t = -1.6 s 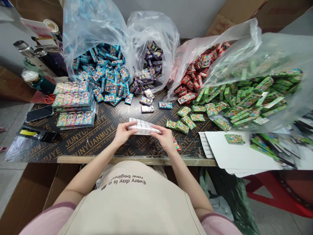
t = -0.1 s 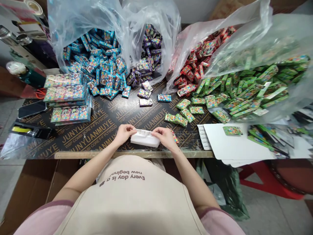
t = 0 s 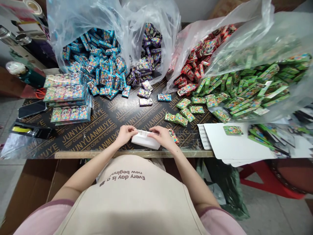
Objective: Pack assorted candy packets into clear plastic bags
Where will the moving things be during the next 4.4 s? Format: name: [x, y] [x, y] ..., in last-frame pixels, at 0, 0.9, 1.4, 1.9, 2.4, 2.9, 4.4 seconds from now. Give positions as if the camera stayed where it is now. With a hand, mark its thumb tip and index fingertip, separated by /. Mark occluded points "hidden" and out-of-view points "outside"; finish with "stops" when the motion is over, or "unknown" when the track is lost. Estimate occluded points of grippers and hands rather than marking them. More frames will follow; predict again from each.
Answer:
white sticker sheet: [146, 139] [145, 132] [157, 139] stops
red candy packet: [173, 136] [172, 136] [164, 134] [167, 138] stops
stack of printed plastic bags: [270, 140] [270, 140] [270, 140] [270, 140] [270, 140] [270, 140] [289, 135]
left hand: [139, 132]/[137, 133] [137, 126]/[135, 127] [152, 129]/[150, 131] [151, 131]/[150, 132] [152, 131]/[150, 132] [152, 132]/[150, 132] [155, 131]/[150, 132]
right hand: [149, 133]/[149, 134] [171, 137]/[177, 127] [164, 137]/[164, 131] [166, 129]/[168, 129] [168, 129]/[167, 130] [168, 128]/[168, 130] [303, 138]/[303, 140]

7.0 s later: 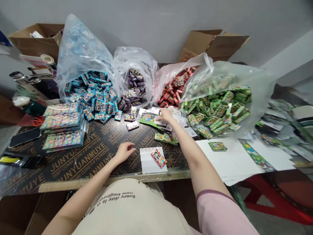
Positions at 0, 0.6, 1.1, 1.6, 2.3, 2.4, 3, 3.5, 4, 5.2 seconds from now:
clear bag with green printed header: [151, 119] [120, 138] [116, 156] [118, 153] [123, 152] [123, 153] [124, 157] [126, 159] [127, 160] [109, 148]
left hand: [135, 149]/[136, 146] [114, 133]/[127, 130] [121, 151]/[127, 143] [118, 143]/[117, 148] [121, 149]/[121, 144] [121, 149]/[122, 144] [120, 141]/[124, 142] [126, 145]/[126, 144] [126, 150]/[126, 146] [89, 145]/[89, 145]
right hand: [155, 119]/[159, 114] [126, 140]/[132, 137] [119, 149]/[123, 144] [122, 142]/[122, 138] [124, 149]/[125, 143] [128, 142]/[125, 139] [129, 139]/[129, 136] [132, 142]/[130, 142] [131, 149]/[130, 146] [118, 122]/[119, 112]

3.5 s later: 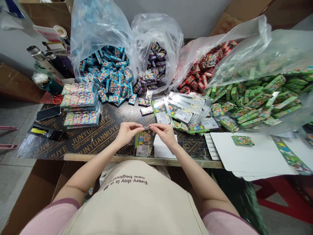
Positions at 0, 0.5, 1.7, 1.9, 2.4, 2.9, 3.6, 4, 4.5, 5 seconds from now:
clear bag with green printed header: [144, 142] [144, 143] [124, 130] [124, 130] [122, 137] [108, 138] [108, 137] [116, 136] stops
blue candy packet: [133, 99] [133, 99] [133, 99] [132, 100] [136, 113] [138, 123] [132, 128] [132, 133] hidden hidden
purple candy packet: [147, 111] [147, 111] [147, 111] [147, 111] [147, 111] [147, 111] [147, 111] [147, 111] [151, 118] [132, 126]
left hand: [145, 128]/[144, 128] [144, 133]/[144, 129] [105, 125]/[105, 126] [117, 133]/[116, 127] [133, 146]/[137, 129] [120, 141]/[120, 126] [123, 140]/[119, 121] [128, 141]/[125, 120] [129, 140]/[127, 119] [133, 126]/[136, 128]
right hand: [150, 127]/[148, 126] [149, 133]/[148, 129] [133, 106]/[134, 95] [130, 105]/[132, 95] [140, 118]/[134, 108] [135, 129]/[134, 115] [134, 135]/[129, 120] [133, 141]/[128, 124] [152, 125]/[148, 110] [133, 137]/[133, 116]

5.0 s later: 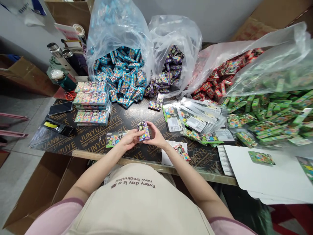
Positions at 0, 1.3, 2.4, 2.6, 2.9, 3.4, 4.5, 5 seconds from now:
clear bag with green printed header: [124, 138] [131, 136] [132, 138] [132, 137] [132, 136] [132, 137] [136, 137] [139, 135]
handful of red candy packets: hidden hidden [201, 87] [178, 102] [166, 112] [163, 116] stops
red candy packet: hidden hidden hidden hidden [161, 117] [147, 120] [151, 136] hidden
left hand: [144, 131]/[146, 132] [138, 143]/[140, 123] [139, 142]/[142, 126] [139, 142]/[142, 126] [148, 135]/[145, 120] [147, 120]/[146, 122] [137, 145]/[139, 122] [141, 142]/[144, 124]
right hand: [143, 142]/[144, 121] [177, 108]/[186, 100] [204, 81]/[205, 82] [179, 100]/[180, 99] [166, 115]/[166, 105] [160, 121]/[164, 107] [149, 148]/[148, 126] [178, 127]/[182, 117]

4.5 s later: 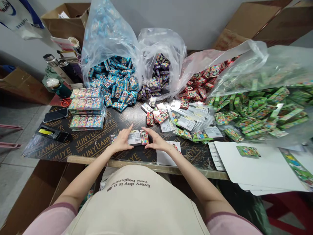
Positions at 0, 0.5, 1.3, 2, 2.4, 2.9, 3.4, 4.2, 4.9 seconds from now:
clear bag with green printed header: [130, 138] [133, 136] [130, 139] [128, 138] [128, 140] [127, 138] [128, 139] [141, 145] [139, 146]
green candy packet: hidden hidden [170, 121] [151, 134] [144, 135] [150, 134] [148, 134] hidden hidden
left hand: [132, 146]/[133, 124] [136, 143]/[137, 125] [155, 132]/[154, 127] [137, 147]/[137, 127] [146, 133]/[147, 135] [136, 146]/[137, 127] [134, 147]/[135, 124] [135, 127]/[137, 130] [139, 128]/[140, 127]
right hand: [143, 148]/[141, 127] [169, 127]/[172, 117] [175, 126]/[174, 124] [150, 142]/[151, 127] [143, 145]/[149, 124] [148, 141]/[151, 128] [147, 145]/[149, 128] [145, 126]/[148, 123] [146, 129]/[149, 121]

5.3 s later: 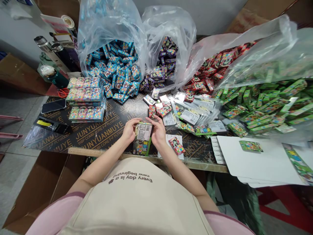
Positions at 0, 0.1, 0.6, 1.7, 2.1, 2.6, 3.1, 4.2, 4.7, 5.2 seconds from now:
clear bag with green printed header: [143, 138] [142, 138] [142, 139] [143, 139] [143, 140] [142, 140] [133, 134] [135, 140] stops
left hand: [138, 120]/[140, 120] [139, 121]/[140, 120] [143, 122]/[142, 121] [143, 125]/[146, 125] [143, 126]/[145, 125] [144, 126]/[142, 126] [133, 138]/[140, 128] [137, 129]/[137, 127] [136, 131]/[132, 128] [135, 135]/[134, 131]
right hand: [153, 120]/[153, 116] [151, 121]/[151, 118] [150, 122]/[150, 122] [162, 135]/[161, 136] [148, 122]/[151, 123] [141, 124]/[145, 122] [164, 133]/[164, 133] [144, 123]/[147, 124] [134, 127]/[137, 127] [139, 120]/[142, 117]

